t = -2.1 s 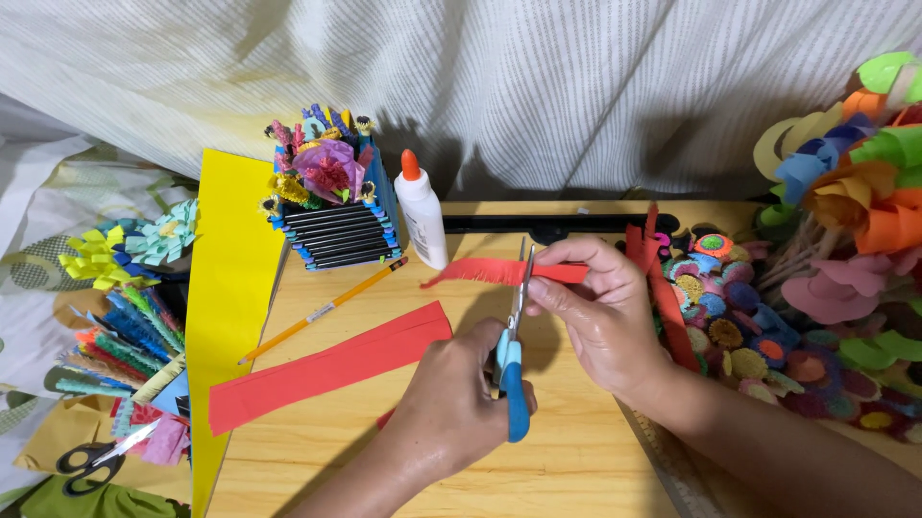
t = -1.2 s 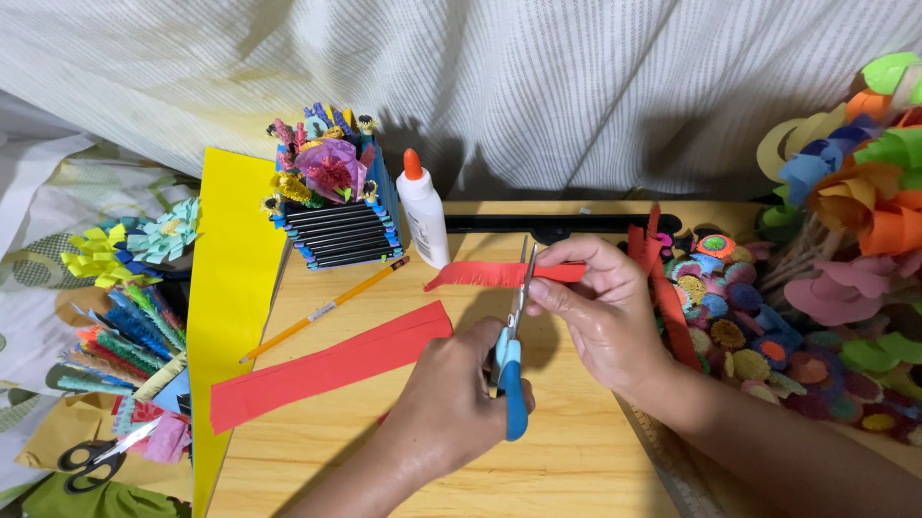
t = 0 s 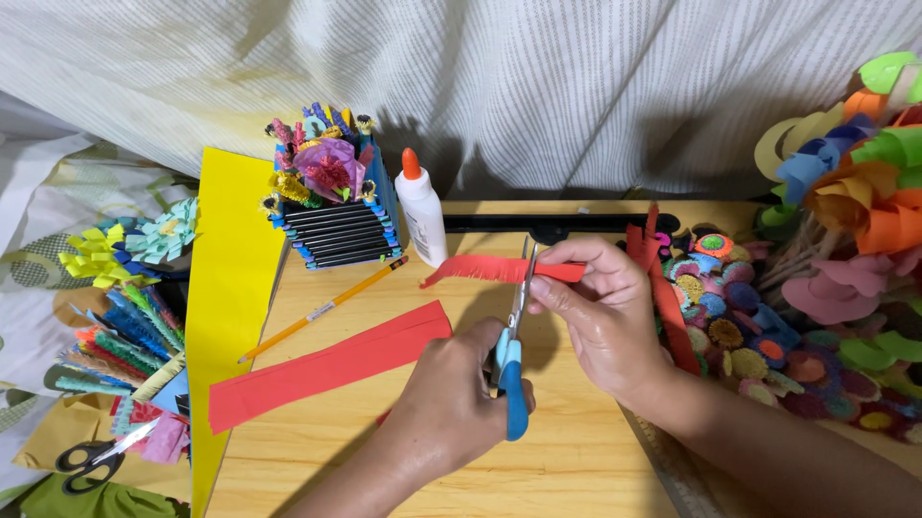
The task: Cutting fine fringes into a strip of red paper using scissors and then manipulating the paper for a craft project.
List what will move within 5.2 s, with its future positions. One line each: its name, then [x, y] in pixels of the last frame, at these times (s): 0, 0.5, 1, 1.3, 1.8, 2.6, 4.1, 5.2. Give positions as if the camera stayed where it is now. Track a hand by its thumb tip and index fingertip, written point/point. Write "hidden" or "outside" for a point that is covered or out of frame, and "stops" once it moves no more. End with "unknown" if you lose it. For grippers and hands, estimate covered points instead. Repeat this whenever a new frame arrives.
blue-handled scissors: [513, 340] [513, 337] [514, 338] [493, 345] [505, 408] [511, 414] stops
narrow fringed red paper strip: [504, 268] [503, 267] [502, 262] [518, 231] [512, 269] [494, 300] [495, 310] [489, 320]
left hand: [524, 395]/[511, 374] [524, 392]/[512, 376] [528, 397]/[519, 382] [498, 411]/[477, 385] [459, 429]/[465, 415] [478, 293]/[480, 289] [483, 308]/[485, 314] [490, 307]/[492, 313]
right hand: [535, 285]/[549, 262] [536, 284]/[547, 261] [535, 284]/[548, 260] [564, 256]/[573, 230] [556, 265]/[570, 234] [515, 288]/[524, 274] [504, 305]/[503, 275] [510, 315]/[499, 282]

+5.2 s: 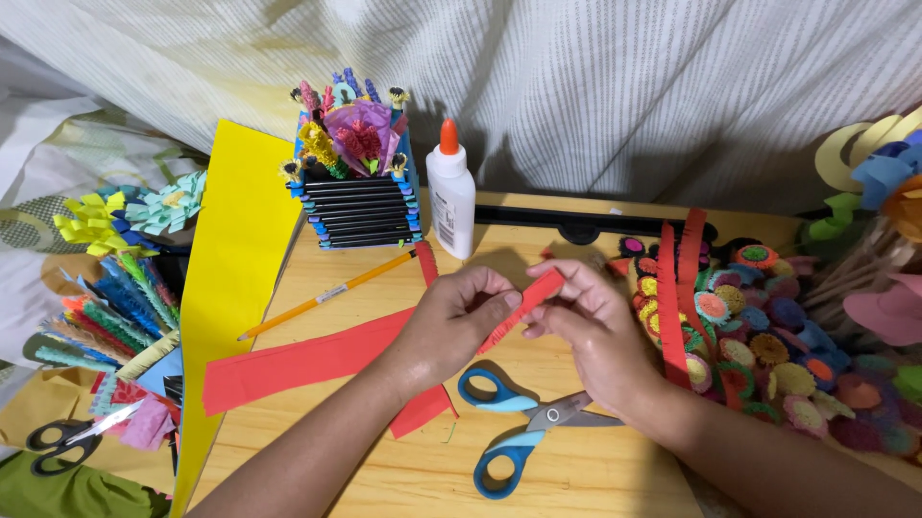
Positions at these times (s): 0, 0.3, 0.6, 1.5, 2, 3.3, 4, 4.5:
right hand: [535, 312]/[525, 276] [539, 303]/[526, 286] [547, 287]/[541, 276] [532, 318]/[523, 279] [533, 314]/[525, 281] [530, 313]/[525, 284] [528, 323]/[520, 284] [519, 330]/[516, 286]

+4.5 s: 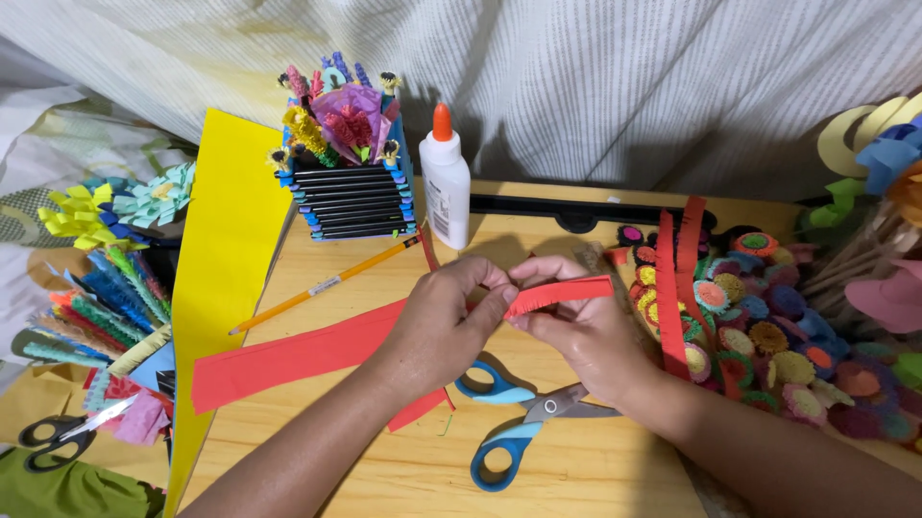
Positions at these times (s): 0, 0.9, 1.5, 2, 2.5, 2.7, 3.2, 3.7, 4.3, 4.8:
narrow fringed red paper strip: [517, 302] [524, 294] [517, 299] [517, 296] [522, 297] [524, 297] [521, 297] [537, 305] [526, 301] [527, 298]
left hand: [507, 296]/[509, 303] [511, 291]/[512, 299] [505, 287]/[504, 301] [506, 281]/[502, 300] [508, 291]/[502, 302] [509, 292]/[503, 303] [505, 289]/[502, 299] [526, 302]/[518, 311] [513, 294]/[510, 303] [509, 302]/[504, 304]
right hand: [515, 321]/[512, 277] [519, 312]/[518, 278] [518, 316]/[511, 274] [532, 293]/[515, 291] [527, 307]/[513, 299] [518, 309]/[512, 301] [522, 313]/[515, 300] [549, 278]/[531, 291] [532, 319]/[520, 311] [519, 315]/[515, 310]

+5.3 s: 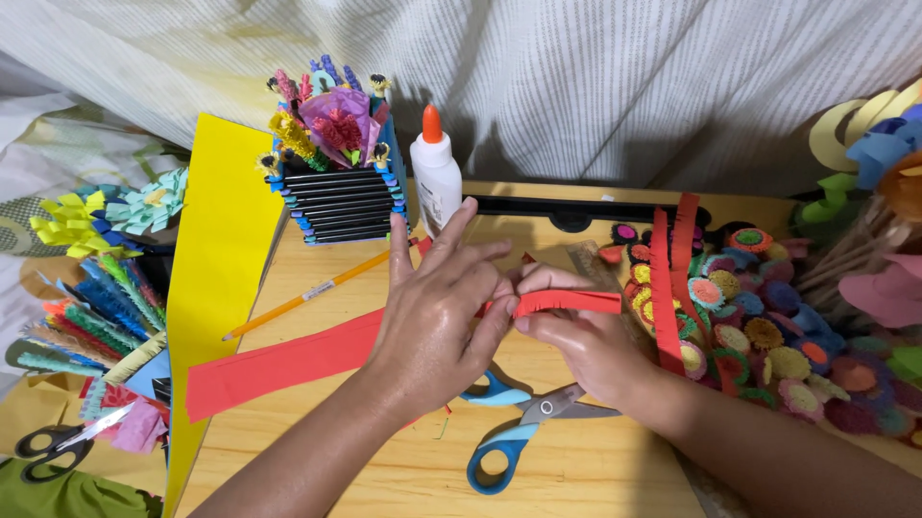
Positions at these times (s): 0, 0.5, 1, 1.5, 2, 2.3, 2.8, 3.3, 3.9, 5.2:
blue-handled scissors: [526, 411] [526, 411] [526, 411] [526, 411] [526, 411] [526, 411] [526, 411] [526, 411] [528, 411] [549, 341]
narrow fringed red paper strip: [523, 302] [520, 299] [522, 296] [521, 294] [516, 300] [514, 295] [513, 273] [518, 236] [524, 234] [551, 191]
left hand: [506, 299]/[497, 307] [505, 295]/[493, 305] [505, 294]/[493, 307] [502, 297]/[499, 309] [499, 299]/[493, 305] [497, 293]/[492, 302] [483, 263]/[480, 273] [525, 399]/[519, 375] [501, 460]/[504, 387] [559, 404]/[549, 340]
right hand: [515, 320]/[515, 314] [517, 322]/[510, 313] [520, 310]/[508, 310] [515, 310]/[511, 306] [510, 318]/[510, 316] [552, 276]/[529, 279] [551, 269]/[547, 254] [575, 248]/[572, 225] [579, 247]/[586, 228] [617, 207]/[631, 192]

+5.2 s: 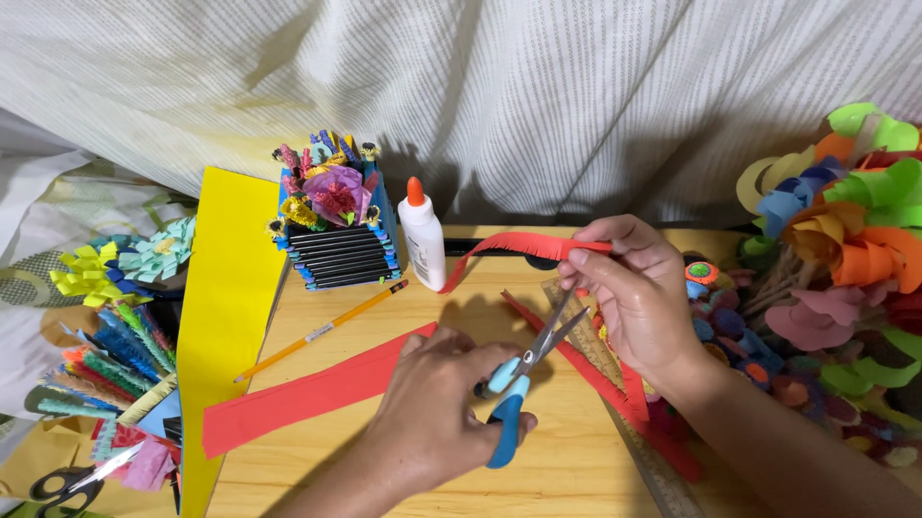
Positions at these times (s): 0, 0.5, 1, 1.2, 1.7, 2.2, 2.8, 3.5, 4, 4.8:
blue-handled scissors: [520, 373] [523, 374] [523, 370] [517, 363] [510, 356] stops
narrow fringed red paper strip: [516, 242] [520, 249] [520, 247] [524, 244] [506, 288] [502, 296] stops
left hand: [530, 430]/[520, 372] [544, 424]/[530, 370] [540, 418]/[529, 365] [532, 408]/[519, 350] [530, 400]/[521, 339] [529, 407]/[520, 374] [530, 409]/[511, 383] [529, 407]/[513, 383] [523, 412]/[511, 393] [525, 413]/[509, 385]
right hand: [572, 255]/[583, 242] [570, 264]/[581, 248] [571, 263]/[579, 248] [571, 264]/[579, 251] [544, 301]/[549, 282] [536, 309]/[544, 292] stops

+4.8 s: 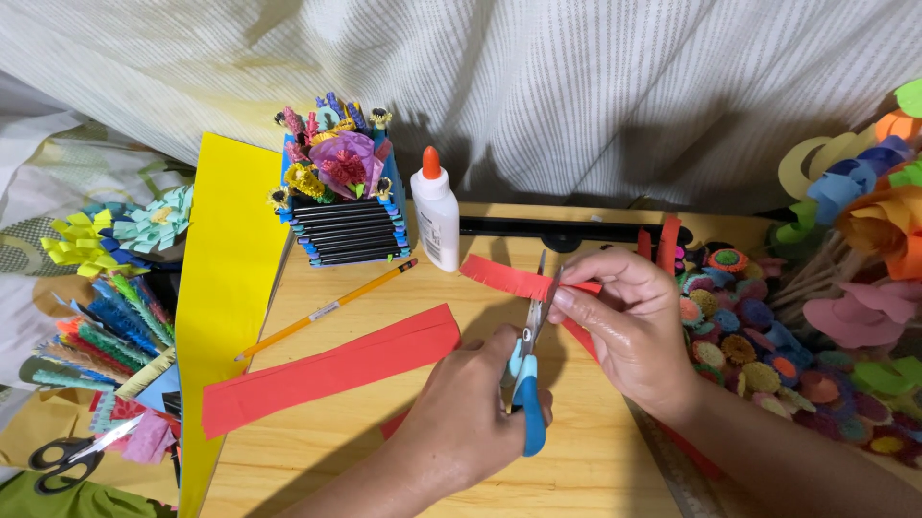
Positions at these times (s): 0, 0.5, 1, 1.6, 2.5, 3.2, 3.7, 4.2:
left hand: [545, 404]/[527, 373] [523, 403]/[526, 380] [531, 404]/[524, 383] [514, 397]/[526, 381] [515, 400]/[522, 385] [528, 405]/[519, 377] stops

